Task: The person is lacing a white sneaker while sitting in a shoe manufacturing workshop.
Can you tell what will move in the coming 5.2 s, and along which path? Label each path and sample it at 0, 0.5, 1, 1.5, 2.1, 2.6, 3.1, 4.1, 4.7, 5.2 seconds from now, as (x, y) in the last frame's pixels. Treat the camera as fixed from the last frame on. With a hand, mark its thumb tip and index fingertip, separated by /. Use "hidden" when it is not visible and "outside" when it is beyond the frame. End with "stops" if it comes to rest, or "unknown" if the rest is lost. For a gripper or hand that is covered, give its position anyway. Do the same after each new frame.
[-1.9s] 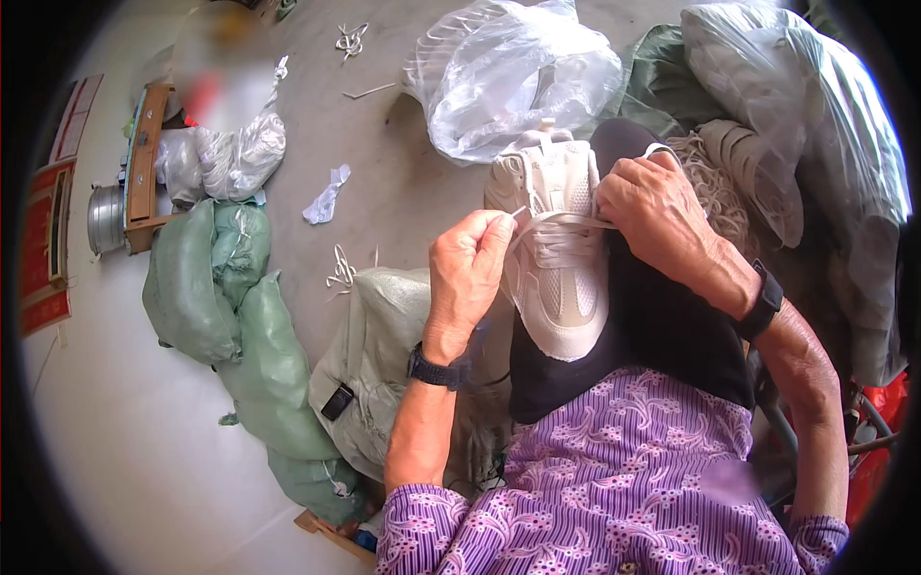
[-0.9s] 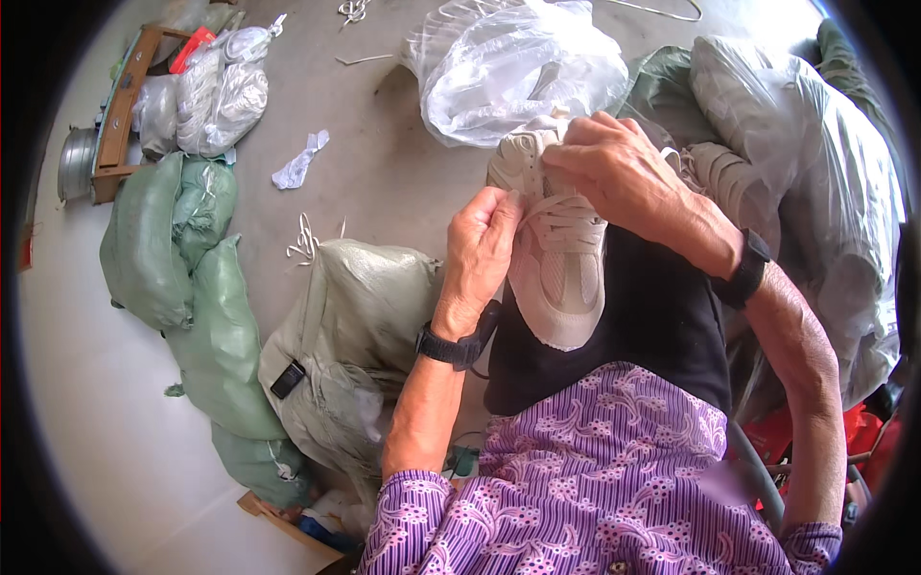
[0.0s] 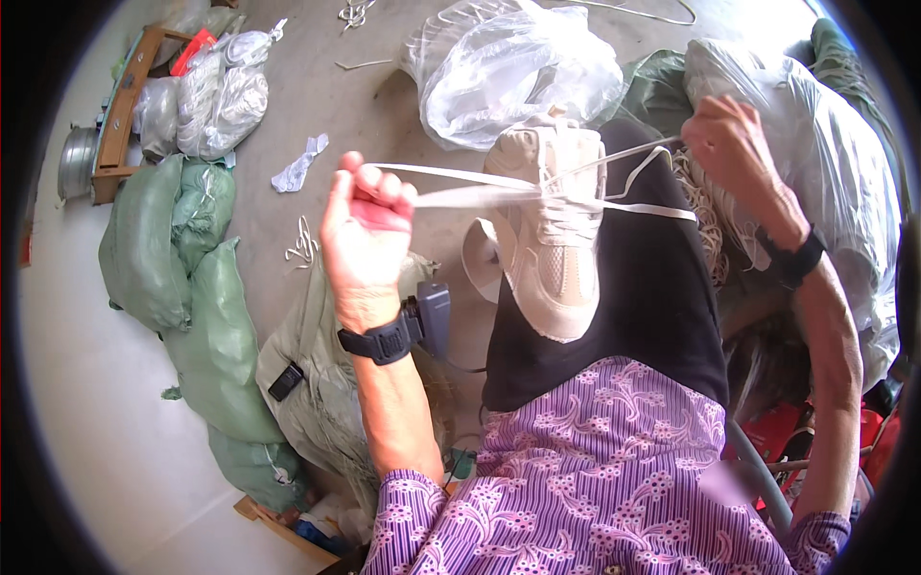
white sneaker: (548, 227) (561, 222) (561, 220) (563, 220) (562, 229) (563, 231) (562, 231) (561, 228) (561, 220) (569, 223)
white shoelace: (547, 194) (550, 185) (578, 182) (585, 187) (584, 195) (582, 193) (582, 192) (614, 177) (621, 191) (654, 185)
left hand: (347, 163)/(366, 146) (368, 147)/(395, 132) (455, 168)/(497, 165) (551, 187)/(559, 168) (540, 188)/(548, 180) (543, 186)/(543, 181) (544, 184)/(552, 172) (585, 189)/(578, 185) (597, 194)/(596, 183) (638, 193)/(635, 198)
right hand: (706, 137)/(702, 134) (610, 173)/(609, 163) (806, 173)/(807, 172) (768, 170)/(771, 167) (627, 179)/(634, 176) (631, 161)/(638, 159) (649, 147)/(660, 142) (633, 198)/(633, 194) (627, 131)/(622, 131) (756, 102)/(747, 119)

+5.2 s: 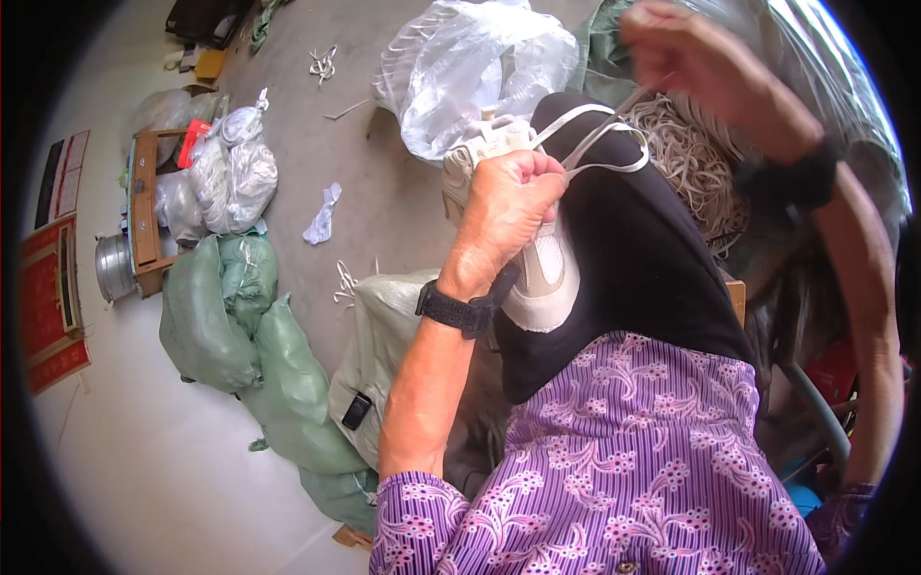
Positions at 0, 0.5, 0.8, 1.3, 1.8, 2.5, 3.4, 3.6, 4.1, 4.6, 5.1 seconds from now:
white shoelace: (576, 161) (544, 170) (547, 162) (503, 195) (481, 188) (527, 185) (522, 199) (518, 198) (487, 188) (497, 183) (497, 188)
left hand: (567, 175)/(568, 180) (522, 152)/(518, 151) (531, 160)/(526, 144) (416, 163)/(426, 154) (274, 292)/(273, 282) (494, 177)/(492, 161) (475, 162)/(472, 166) (469, 166)/(466, 168) (470, 160)/(469, 161) (308, 178)/(324, 165) (419, 175)/(412, 162)
right hand: (645, 21)/(646, 44) outside (624, 67)/(626, 70) (544, 170)/(549, 166) (546, 170)/(547, 162) (568, 151)/(560, 141) (545, 148)/(532, 149) (540, 139)/(525, 139) (437, 122)/(440, 115) (558, 154)/(540, 132) (543, 170)/(540, 163)

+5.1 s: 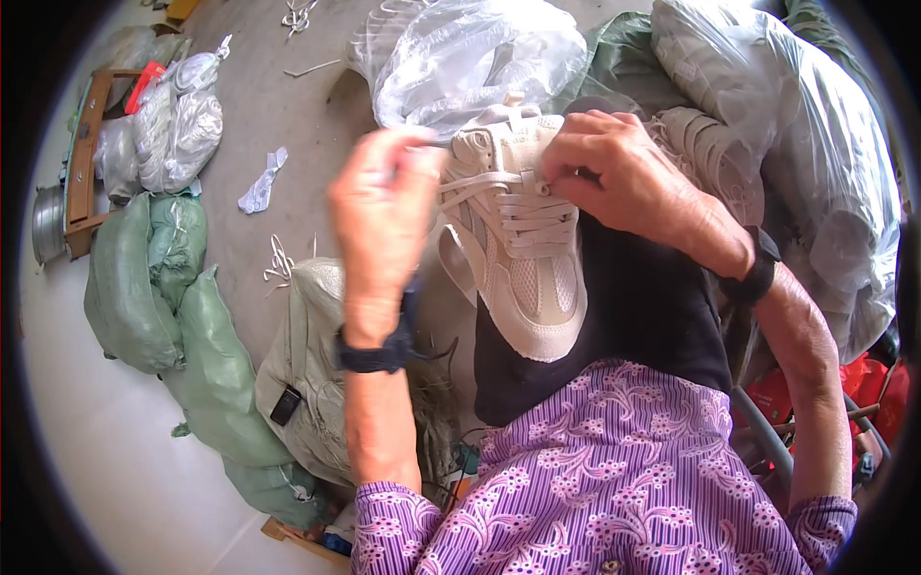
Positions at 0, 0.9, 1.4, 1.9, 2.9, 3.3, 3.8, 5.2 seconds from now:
white sneaker: (524, 237) (529, 236) (525, 237) (528, 236) (525, 238) (527, 238) (519, 241) (523, 213)
white shoelace: (518, 187) (550, 202) (535, 191) (538, 200) (533, 206) (538, 208) (520, 205) (509, 237)
left hand: (428, 153)/(420, 136) (543, 188)/(546, 174) (508, 180)/(503, 168) (511, 181)/(510, 165) (507, 182)/(509, 163) (517, 183)/(516, 171) (489, 154)/(479, 185) (477, 252)/(489, 229)
right hand: (569, 177)/(567, 170) (578, 185)/(563, 174) (585, 190)/(573, 178) (568, 175)/(579, 171) (576, 173)/(573, 164) (569, 177)/(571, 168) (557, 176)/(563, 168) (548, 240)/(543, 234)

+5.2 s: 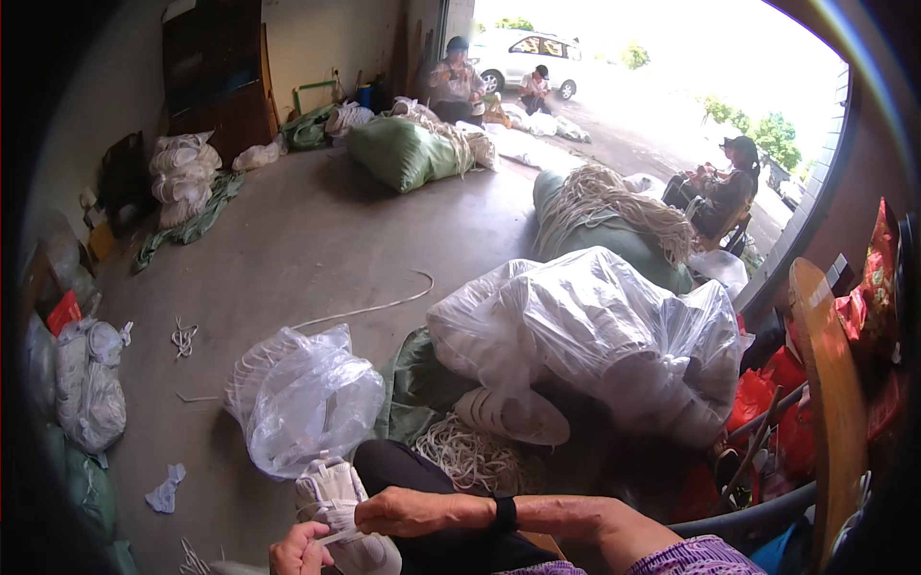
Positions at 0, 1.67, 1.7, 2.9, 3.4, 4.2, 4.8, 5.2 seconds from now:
white shoelace: (340, 532) (350, 503) (351, 504) (351, 506) (345, 500) (349, 501) stops
left hand: (321, 541)/(326, 529) (334, 509)/(331, 505) (335, 507)/(333, 503) (333, 503)/(327, 494) (315, 463)/(311, 456) (312, 483)/(307, 470) (325, 502)/(323, 496) (317, 509)/(311, 507)
right hand: (364, 529)/(364, 527) (377, 502)/(376, 499) (376, 502)/(376, 499) (366, 489)/(368, 486) (381, 478)/(372, 466) (421, 451)/(408, 436) (423, 483)/(429, 477) (434, 478)/(436, 473)

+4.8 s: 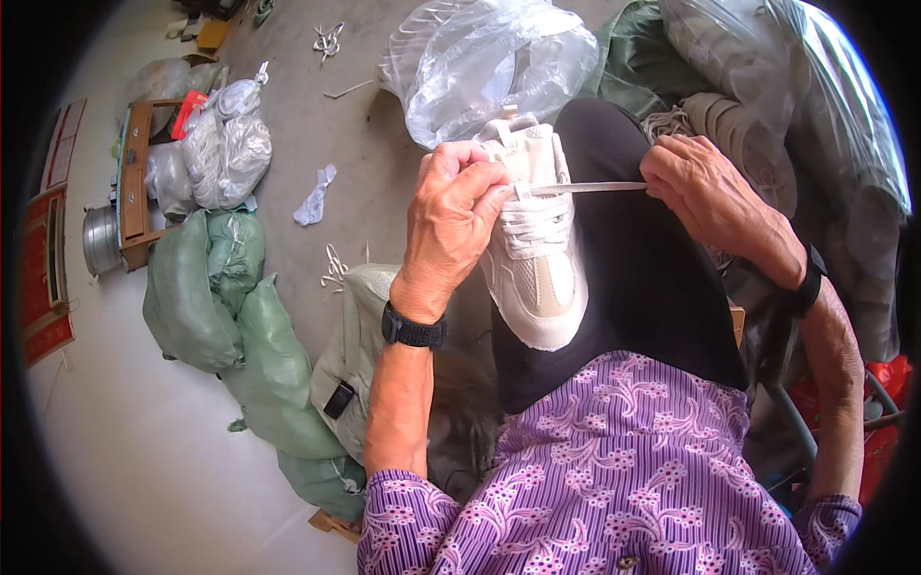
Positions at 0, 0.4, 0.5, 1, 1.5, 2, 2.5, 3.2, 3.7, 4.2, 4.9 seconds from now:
white shoelace: (544, 193) (545, 191) (542, 190) (548, 187) (521, 191) (501, 204) (517, 197) (532, 198) (538, 199) (536, 208) (514, 180)
left hand: (500, 185)/(500, 174) (486, 194)/(477, 192) (476, 196)/(468, 195) (442, 190)/(475, 198) (286, 270)/(290, 259) (258, 387)/(259, 378) (310, 296)/(323, 288) (476, 195)/(482, 214) (494, 173)/(479, 198) (489, 191)/(499, 199) (350, 205)/(357, 181)
right hand: (656, 188)/(668, 183) (670, 187)/(676, 181) (700, 190)/(704, 183) (823, 230)/(820, 236) (714, 142)/(713, 132) (587, 175)/(593, 176) (584, 166)/(592, 165) (584, 174)/(589, 175) (585, 172)/(593, 169) (518, 169)/(503, 165) (658, 96)/(654, 93)

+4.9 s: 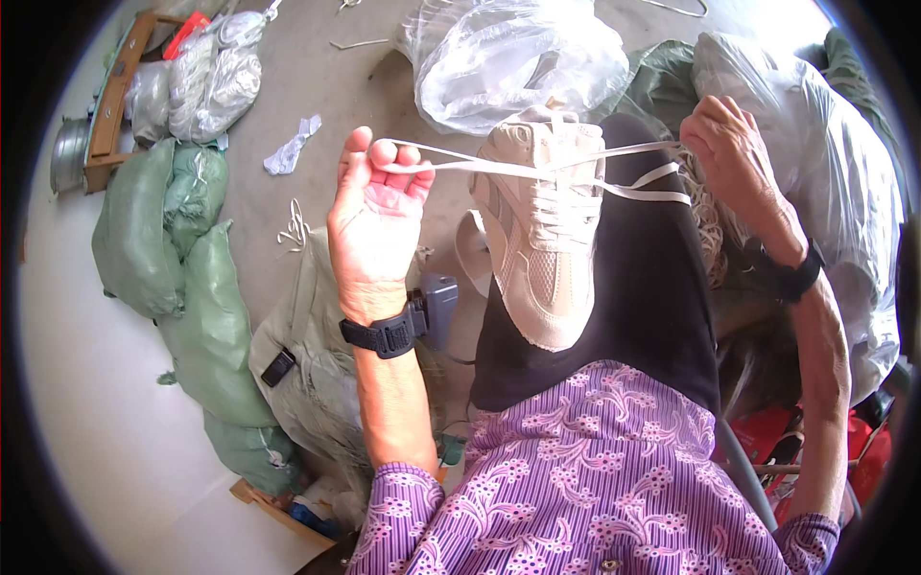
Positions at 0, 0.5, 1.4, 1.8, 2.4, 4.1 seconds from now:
white sneaker: (543, 233) (543, 233) (543, 233) (562, 228) (566, 233) (543, 245)
white shoelace: (551, 175) (568, 175) (547, 185) (565, 179) (590, 186) (625, 212)
left hand: (364, 154)/(380, 129) (469, 153)/(491, 137) (506, 178)/(507, 159) (512, 169)/(512, 149) (589, 168)/(589, 176) (623, 218)/(616, 228)
right hand: (698, 137)/(694, 133) (822, 188)/(822, 190) (764, 148)/(765, 150) (809, 165)/(809, 165) (616, 195)/(621, 193) (870, 154)/(867, 160)

